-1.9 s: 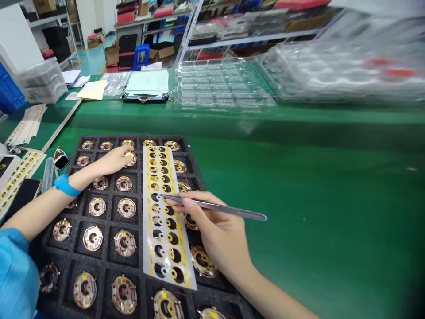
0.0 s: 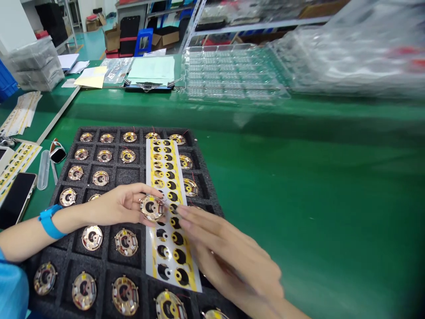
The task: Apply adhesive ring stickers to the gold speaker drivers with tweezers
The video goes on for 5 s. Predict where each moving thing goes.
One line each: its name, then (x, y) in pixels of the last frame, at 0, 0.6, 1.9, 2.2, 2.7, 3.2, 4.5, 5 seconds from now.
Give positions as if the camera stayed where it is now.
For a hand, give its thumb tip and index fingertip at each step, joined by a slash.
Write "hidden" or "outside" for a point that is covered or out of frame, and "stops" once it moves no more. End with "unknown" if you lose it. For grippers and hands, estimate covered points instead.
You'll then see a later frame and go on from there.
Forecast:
metal tweezers: (229, 264) (214, 192) (224, 210) (221, 209) (227, 210) (225, 209) (228, 248) (227, 205)
gold speaker driver: (151, 207) (144, 181) (152, 202) (151, 201) (152, 204) (152, 205) (147, 203) (144, 198)
left hand: (154, 225)/(167, 200) (147, 191)/(149, 172) (153, 218)/(165, 194) (150, 216)/(163, 192) (151, 221)/(165, 197) (151, 223)/(165, 197) (159, 209)/(155, 196) (143, 199)/(154, 192)
right hand: (184, 231)/(172, 223) (183, 184)/(177, 185) (196, 206)/(186, 203) (195, 203)/(187, 202) (191, 206)/(182, 205) (192, 206)/(183, 205) (182, 222)/(169, 219) (192, 196)/(183, 195)

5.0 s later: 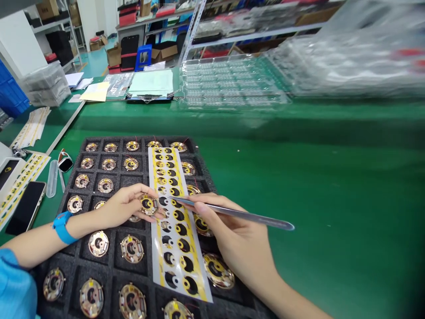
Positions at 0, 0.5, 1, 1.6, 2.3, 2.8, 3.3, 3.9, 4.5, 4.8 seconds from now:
metal tweezers: (229, 211) (229, 213) (232, 213) (252, 235) (199, 276) (199, 282) (233, 256) (202, 182) (205, 182) (211, 177)
gold speaker driver: (149, 205) (127, 178) (132, 186) stops
gold speaker driver: (135, 216) (135, 216) (135, 216) (141, 205) (154, 215) (155, 217) (150, 211) (148, 176) stops
left hand: (148, 205)/(158, 199) (130, 181)/(130, 171) (133, 189)/(130, 191) (146, 198)/(135, 199) (159, 235)/(168, 208) (159, 237)/(169, 211) (153, 226)/(159, 204) (148, 183)/(152, 169) (149, 184)/(152, 171) (145, 183)/(151, 170)
right hand: (194, 202)/(186, 201) (192, 205)/(185, 204) (196, 204)/(187, 202) (202, 215)/(194, 214) (183, 256)/(158, 248) (186, 258)/(157, 247) (190, 226)/(176, 222) (180, 180)/(176, 180) (183, 182)/(177, 180) (196, 177)/(188, 175)

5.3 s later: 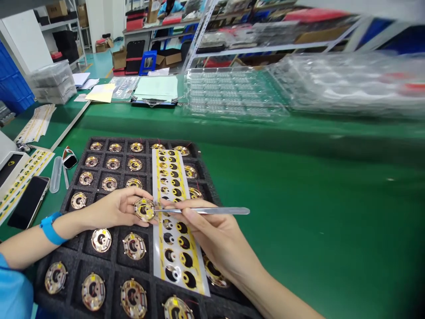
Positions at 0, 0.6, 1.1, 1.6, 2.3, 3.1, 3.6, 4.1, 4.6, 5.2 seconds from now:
metal tweezers: (202, 211) (198, 212) (203, 213) (206, 218) (220, 247) (216, 209) (217, 209) (216, 206) (211, 271) (182, 272)
gold speaker driver: (145, 210) (147, 215) (148, 215) (147, 215) (140, 214) (135, 208) (132, 213) stops
gold speaker driver: (134, 246) (134, 246) (134, 246) (134, 246) (134, 246) (134, 246) (134, 246) (136, 254) (139, 211) (143, 220)
left hand: (145, 224)/(154, 201) (145, 230)/(156, 205) (145, 230)/(157, 206) (151, 217)/(155, 207) (146, 210)/(146, 207) (133, 213)/(139, 202) (131, 209)/(136, 204) (131, 252)/(127, 245) (142, 221)/(146, 199) (142, 237)/(154, 212)
right hand: (183, 208)/(174, 208) (180, 209)/(173, 210) (180, 211)/(172, 213) (176, 213)/(169, 215) (183, 228)/(173, 220) (183, 201)/(179, 202) (186, 200)/(181, 202) (186, 197)/(179, 200) (176, 242)/(162, 241) (175, 257)/(146, 247)

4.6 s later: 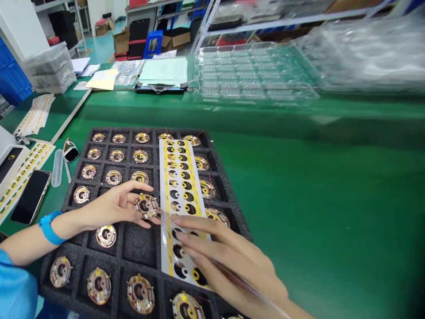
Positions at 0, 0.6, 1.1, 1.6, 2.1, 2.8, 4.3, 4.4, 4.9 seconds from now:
metal tweezers: (229, 273) (196, 274) (216, 281) (221, 163) (219, 162) (243, 178) (220, 202) (216, 198) (222, 203)
gold speaker driver: (146, 206) (150, 215) (153, 220) (162, 158) (158, 160) (159, 173) (151, 202) stops
left hand: (149, 217)/(153, 194) (149, 234)/(163, 207) (150, 237)/(165, 212) (159, 169)/(165, 153) (158, 166)/(162, 154) (162, 190)/(166, 165) (154, 221)/(164, 195) stops
right hand: (187, 240)/(172, 239) (186, 256)/(154, 245) (187, 250)/(164, 239) (197, 160)/(192, 161) (197, 162)/(189, 162) (223, 175)/(214, 175) (192, 198)/(188, 200) stops

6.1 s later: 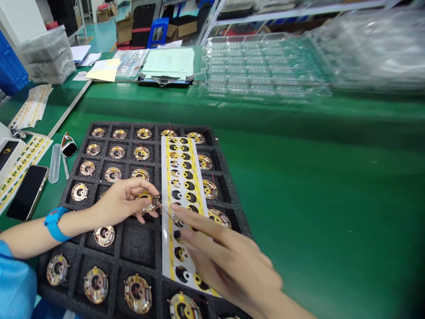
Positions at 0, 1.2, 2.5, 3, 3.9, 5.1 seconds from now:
metal tweezers: (216, 266) (232, 197) (256, 210) (217, 256) (264, 259) (223, 144)
gold speaker driver: (147, 201) (138, 245) stops
gold speaker driver: (137, 293) (137, 293) (156, 181) (158, 189) (161, 199) (160, 150)
left hand: (157, 203)/(157, 197) (130, 262)/(147, 231) (162, 186)/(152, 173) (158, 210)/(166, 180) (160, 219)/(170, 191) (159, 158)/(163, 144)
right hand: (184, 233)/(169, 232) (197, 189)/(193, 190) (210, 194)/(205, 190) (181, 227)/(165, 222) (203, 215)/(193, 209) (202, 146)/(197, 148)

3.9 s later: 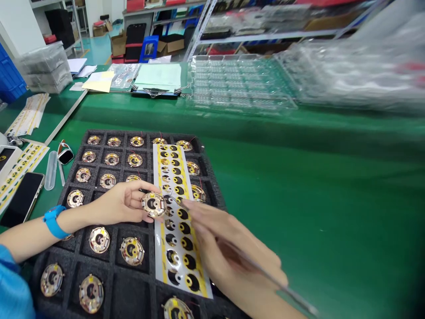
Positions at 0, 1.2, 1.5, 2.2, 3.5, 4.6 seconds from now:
metal tweezers: (242, 258) (208, 153) (213, 152) (207, 189) (217, 200) (233, 249)
gold speaker driver: (153, 205) (152, 158) (152, 158) (147, 200) (147, 203) (140, 201)
left hand: (153, 224)/(162, 197) (152, 165)/(155, 152) (153, 167)/(155, 152) (152, 219)/(157, 193) (151, 209)/(159, 196) (145, 196)/(147, 194)
right hand: (191, 219)/(181, 213) (189, 154)/(186, 156) (206, 151)/(199, 154) (190, 189)/(182, 192) (187, 199)/(180, 199) (179, 214)/(174, 210)

